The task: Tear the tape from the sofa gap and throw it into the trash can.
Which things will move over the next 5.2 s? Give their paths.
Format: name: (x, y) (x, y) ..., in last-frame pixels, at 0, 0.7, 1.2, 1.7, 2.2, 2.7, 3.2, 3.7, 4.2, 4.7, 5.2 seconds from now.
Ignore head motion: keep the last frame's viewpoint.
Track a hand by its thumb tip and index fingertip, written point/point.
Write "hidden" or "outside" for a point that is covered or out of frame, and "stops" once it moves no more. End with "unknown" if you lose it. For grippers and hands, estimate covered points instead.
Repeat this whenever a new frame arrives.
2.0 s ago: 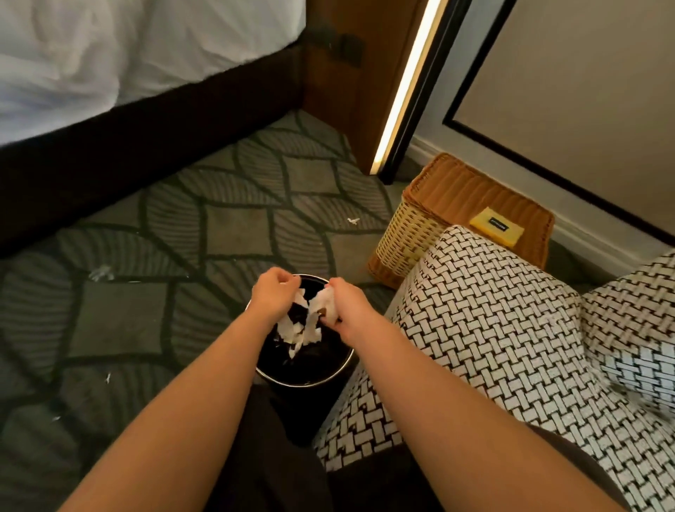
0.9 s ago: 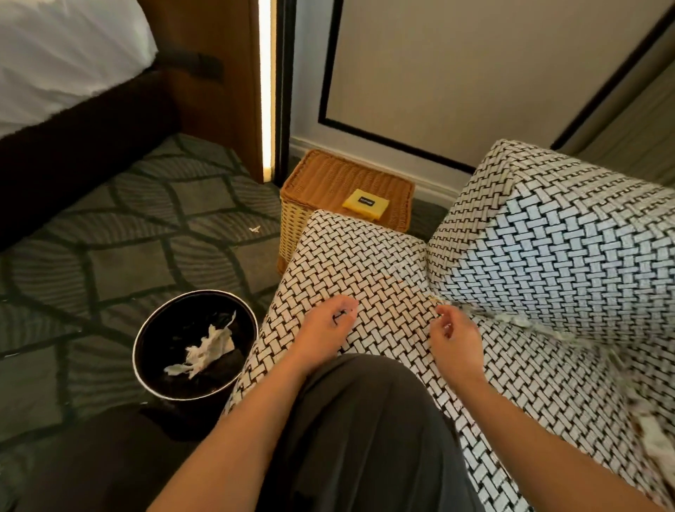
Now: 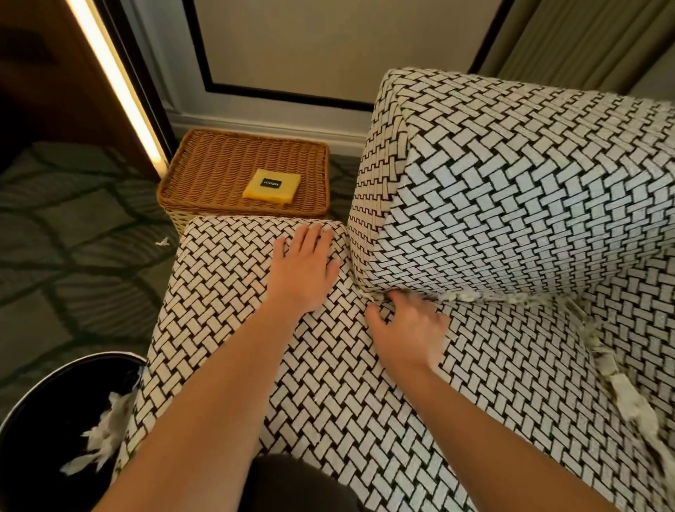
crumpled white tape bunch: (406, 295) (406, 295) (406, 295) (406, 295) (406, 299) (416, 302) (412, 298) (419, 301) (417, 298) (416, 296) (433, 313)
left hand: (338, 255)/(328, 222) (354, 250)/(350, 225) (357, 260)/(358, 249) (357, 264)/(360, 263) (375, 299)/(365, 288) (381, 298)/(371, 291) (396, 293)/(365, 280) (396, 291)/(364, 291) (393, 291)/(365, 290) (385, 289)/(372, 291) (387, 298)/(377, 301)
right hand: (375, 299)/(392, 294) (371, 295)/(385, 297) (375, 294)/(385, 294) (383, 288)/(378, 294) (405, 304)/(404, 300) (408, 298)/(426, 294) (403, 292)/(427, 295) (404, 297)/(397, 295) (409, 288)/(420, 304) (410, 288)/(412, 299) (420, 307)/(412, 302)

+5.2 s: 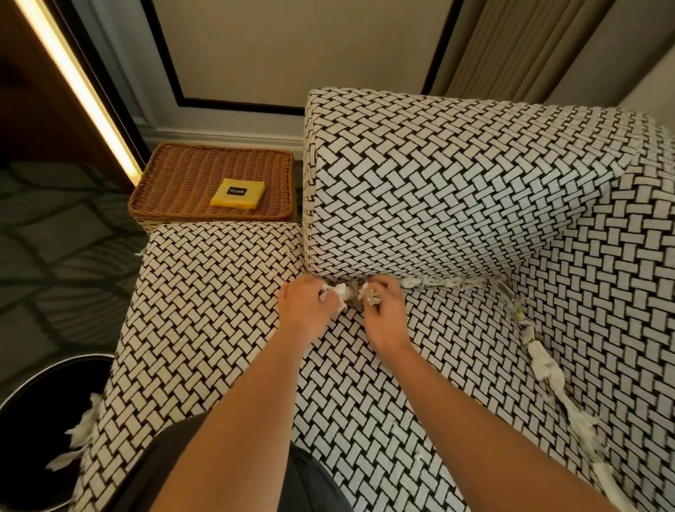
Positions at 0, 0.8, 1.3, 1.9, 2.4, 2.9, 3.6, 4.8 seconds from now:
crumpled white tape bunch: (349, 293) (372, 309) (363, 303) (360, 301) (361, 293) (353, 300) (294, 297) (87, 422)
left hand: (332, 288)/(326, 292) (352, 305)/(347, 292) (346, 294)/(341, 300) (340, 289)/(337, 308) (336, 285)/(333, 306) (325, 286)/(329, 305) (255, 291)/(276, 311) outside/(19, 414)
right hand: (363, 295)/(357, 291) (378, 336)/(390, 307) (356, 329)/(364, 309) (357, 316)/(371, 286) (357, 300)/(376, 282) (348, 314)/(353, 309) (272, 307)/(264, 340) (34, 410)/(74, 391)

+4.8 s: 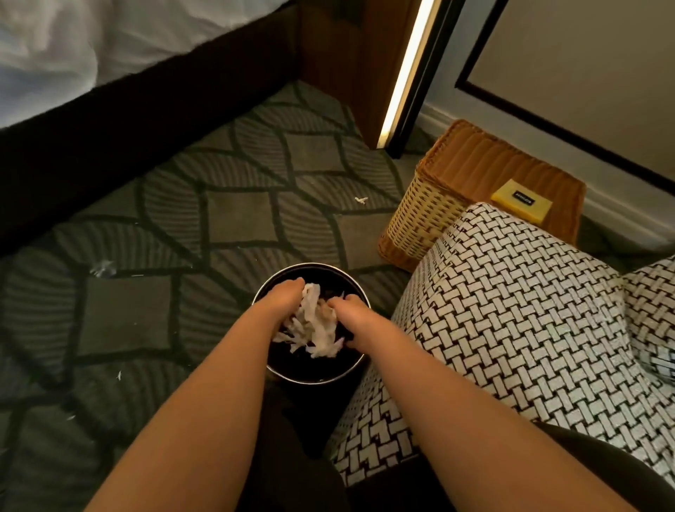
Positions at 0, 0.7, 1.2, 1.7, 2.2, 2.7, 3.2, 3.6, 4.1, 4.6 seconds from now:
left hand: (300, 279)/(299, 291) (514, 333)/(517, 348) outside outside/(646, 414) (672, 436)/(657, 423) outside outside outside outside outside
right hand: (325, 299)/(337, 298) (527, 314)/(501, 309) outside outside outside outside outside outside outside outside

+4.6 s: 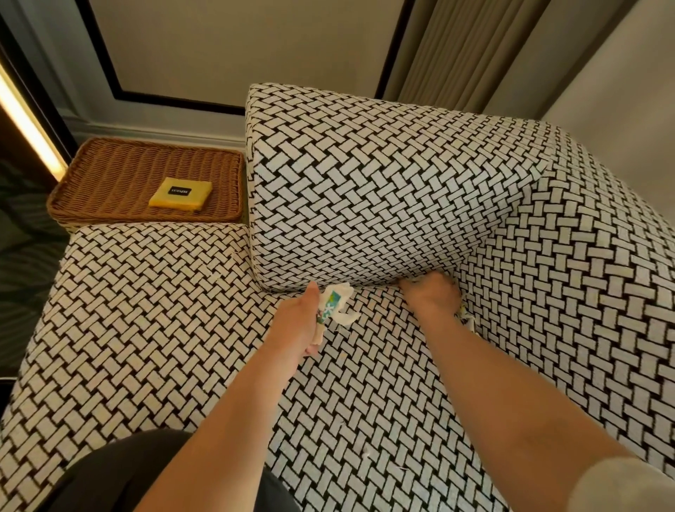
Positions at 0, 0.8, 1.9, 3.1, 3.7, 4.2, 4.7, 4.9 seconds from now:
white tape with green print: (333, 306) (321, 318) outside outside stops
left hand: (311, 282)/(326, 311) (301, 298)/(314, 327) outside outside (227, 348)/(246, 359) (364, 379)/(372, 391) (348, 355)/(366, 365) (347, 352)/(365, 364)
right hand: (403, 279)/(423, 288) (401, 304)/(399, 302) outside outside (263, 320)/(250, 325) (444, 354)/(442, 345) (444, 290)/(447, 283) (446, 286)/(446, 285)

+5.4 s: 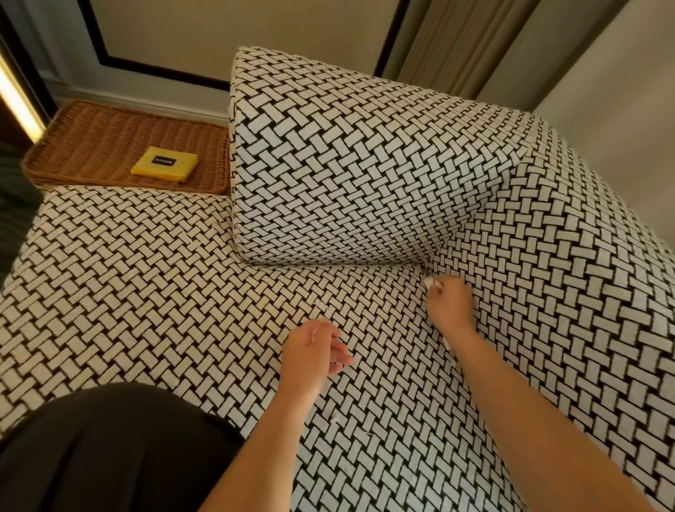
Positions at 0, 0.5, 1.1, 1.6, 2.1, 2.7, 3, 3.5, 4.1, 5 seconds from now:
small white tape scrap: (430, 283) (335, 338) (326, 380) (320, 381) (322, 381) outside outside outside outside outside
twisted white tape strip: (461, 346) (461, 346) (461, 346) (438, 320) (390, 328) (119, 318) outside outside outside outside
left hand: (325, 325)/(341, 330) (321, 310)/(329, 303) (329, 367)/(341, 376) (327, 366)/(334, 393) (330, 367)/(339, 386) (29, 320)/outside outside outside outside (162, 401)/(198, 402)
right hand: (437, 284)/(430, 285) (349, 336)/(342, 350) (404, 351)/(401, 330) (430, 321)/(449, 318) (385, 324)/(384, 349) (103, 317)/(116, 361) outside outside outside (220, 352)/(198, 362)

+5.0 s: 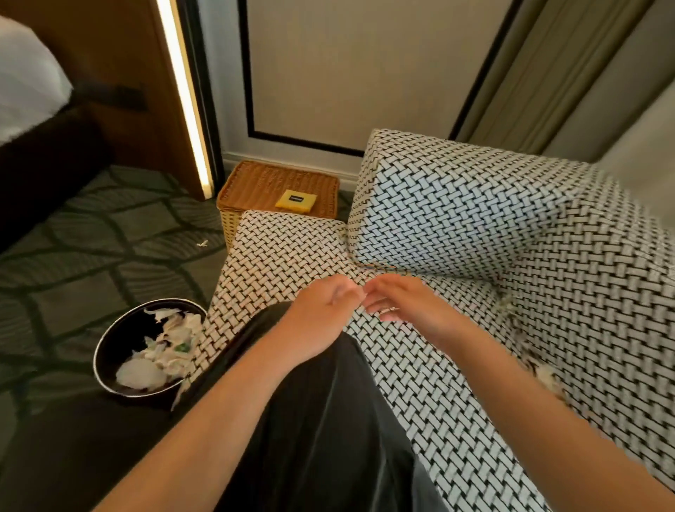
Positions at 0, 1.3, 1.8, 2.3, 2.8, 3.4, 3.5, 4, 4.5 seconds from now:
white and pink tape strips: (546, 378) (504, 412) (459, 434) (501, 397) (534, 368) (496, 410) (495, 412) (466, 414) (457, 445)
left hand: (364, 285)/(372, 296) (492, 413)/(495, 415) (451, 399)/(466, 410) (440, 393)/(455, 402) (447, 398)/(460, 408) (445, 380)/(457, 379) (443, 377)/(458, 383) (444, 387)/(451, 398) (453, 370)/(482, 407)
right hand: (374, 284)/(358, 292) (508, 417)/(505, 424) (530, 388)/(527, 373) (542, 371)/(538, 367) (552, 397)/(543, 403) (448, 400)/(443, 415) (440, 395)/(433, 398) (484, 414)/(484, 388) (455, 402)/(446, 403)

